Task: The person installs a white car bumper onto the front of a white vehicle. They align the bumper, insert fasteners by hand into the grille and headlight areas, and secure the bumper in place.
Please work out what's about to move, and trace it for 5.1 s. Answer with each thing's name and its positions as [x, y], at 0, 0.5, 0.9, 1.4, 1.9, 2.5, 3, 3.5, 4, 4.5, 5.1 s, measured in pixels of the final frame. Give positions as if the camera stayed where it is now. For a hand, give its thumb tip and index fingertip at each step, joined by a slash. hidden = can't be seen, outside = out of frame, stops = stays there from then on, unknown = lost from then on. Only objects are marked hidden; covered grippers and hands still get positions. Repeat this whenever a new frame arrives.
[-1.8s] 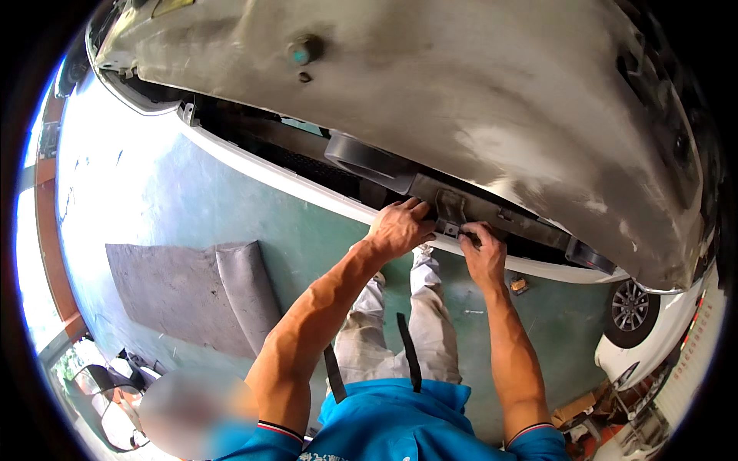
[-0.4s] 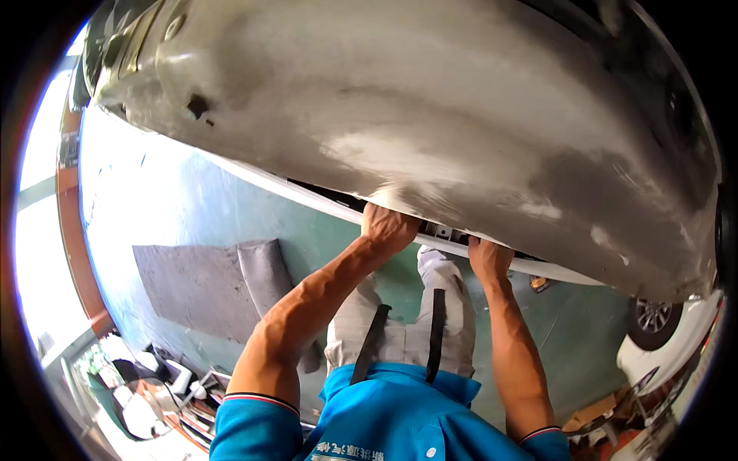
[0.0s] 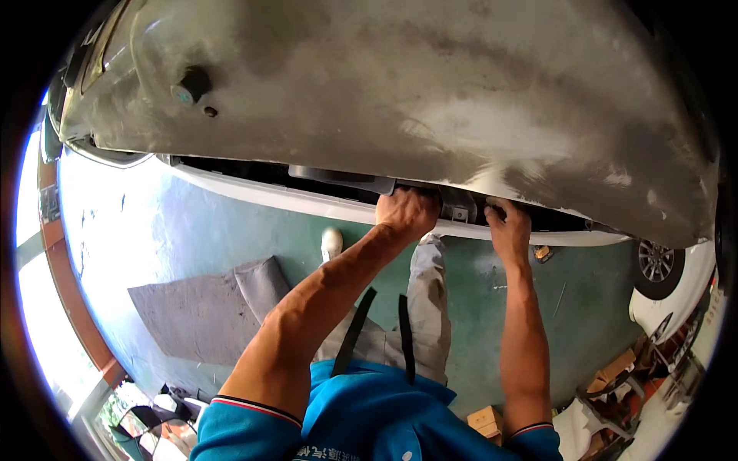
small black fastener clip: [498, 212] [480, 220] [478, 218] [471, 217] [474, 218] [483, 213] [480, 213] [480, 208] [485, 213] [488, 210] [479, 218]
left hand: [430, 199]/[427, 199] [435, 197]/[433, 194] [441, 200]/[436, 205] [446, 202]/[441, 208] [449, 206]/[443, 211] stops
right hand: [488, 209]/[492, 198] [472, 220]/[474, 208] [471, 218]/[472, 207] [474, 215]/[471, 207] [479, 216]/[479, 211] [478, 215]/[480, 207] [481, 215]/[482, 210] [477, 212]/[482, 206] [481, 218]/[482, 207] [480, 214]/[484, 208] [477, 216]/[477, 211]

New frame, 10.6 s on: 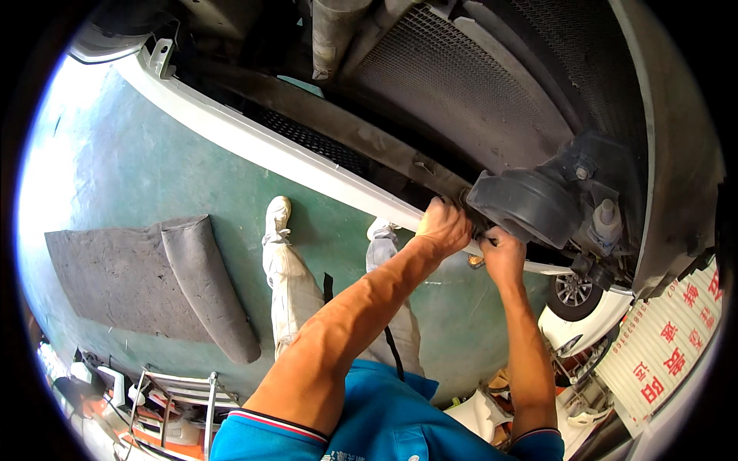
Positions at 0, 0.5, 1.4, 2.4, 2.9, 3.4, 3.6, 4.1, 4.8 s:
left hand: [463, 223]/[456, 223] [462, 222]/[457, 223] [464, 218]/[464, 202] [462, 212]/[457, 199] [466, 213]/[463, 202] [466, 214]/[465, 199] [466, 214]/[462, 203] [464, 216]/[462, 209] [459, 221]/[460, 209]
right hand: [484, 236]/[487, 234] [484, 232]/[488, 228] [483, 228]/[489, 219] [481, 236]/[492, 222] [473, 226]/[475, 218] [478, 235]/[482, 218] [479, 235]/[485, 215] [483, 242]/[487, 246] [479, 236]/[479, 235]

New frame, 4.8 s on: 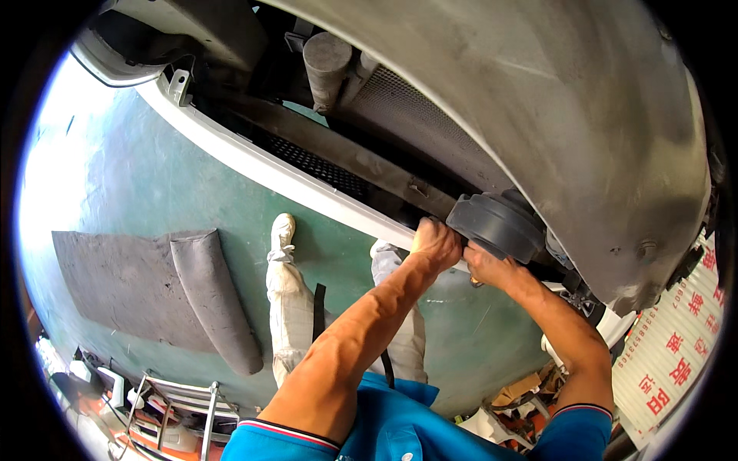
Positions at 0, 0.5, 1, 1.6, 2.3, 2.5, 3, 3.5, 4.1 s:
right hand: [470, 250]/[470, 250] [481, 259]/[486, 231] [479, 249]/[481, 215] [472, 262]/[477, 242] [475, 255]/[485, 231] [475, 260]/[481, 244] [469, 255]/[478, 236] [469, 253]/[477, 241] [468, 248]/[473, 246]

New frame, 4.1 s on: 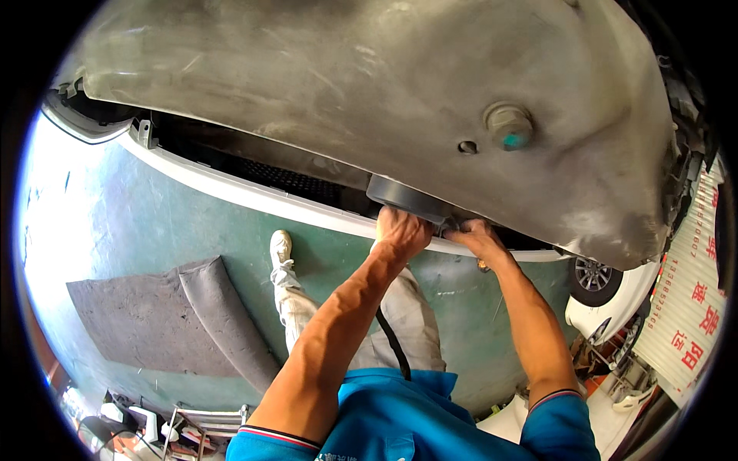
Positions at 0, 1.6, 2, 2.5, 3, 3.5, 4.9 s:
small black fastener clip: hidden hidden hidden [221, 320] [142, 321] [107, 251] [123, 240]
left hand: [428, 215]/[428, 204] [340, 291]/[330, 299] [329, 295]/[337, 287] [212, 306]/[226, 296] [139, 329]/[141, 305] [98, 257]/[110, 239] [117, 242]/[121, 230]
right hand: [450, 233]/[457, 231] [441, 209]/[441, 204] [426, 238]/[429, 224] [217, 326]/[201, 314] [150, 330]/[137, 314] [110, 256]/[108, 238] [123, 236]/[130, 230]

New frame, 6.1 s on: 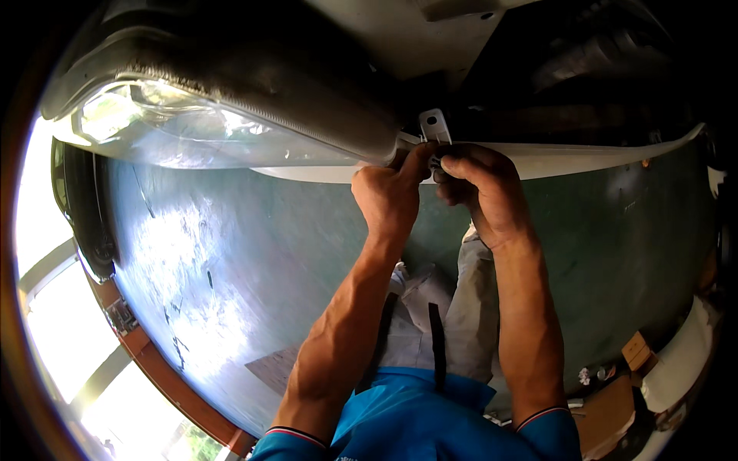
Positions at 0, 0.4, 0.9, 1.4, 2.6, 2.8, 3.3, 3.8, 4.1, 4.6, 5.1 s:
small black fastener clip: [436, 163] [432, 163] [451, 125] [459, 134] [466, 125] [465, 126] [462, 128] [466, 133] stops
left hand: [424, 146]/[422, 155] [425, 145]/[420, 152] [431, 147]/[421, 154] [439, 141]/[425, 167] stops
right hand: [450, 158]/[439, 157] [448, 153]/[438, 153] [454, 136]/[460, 120] [448, 128]/[451, 113] [440, 119]/[441, 102] [442, 120]/[440, 105] [440, 118]/[445, 110] [445, 125]/[441, 109] stops

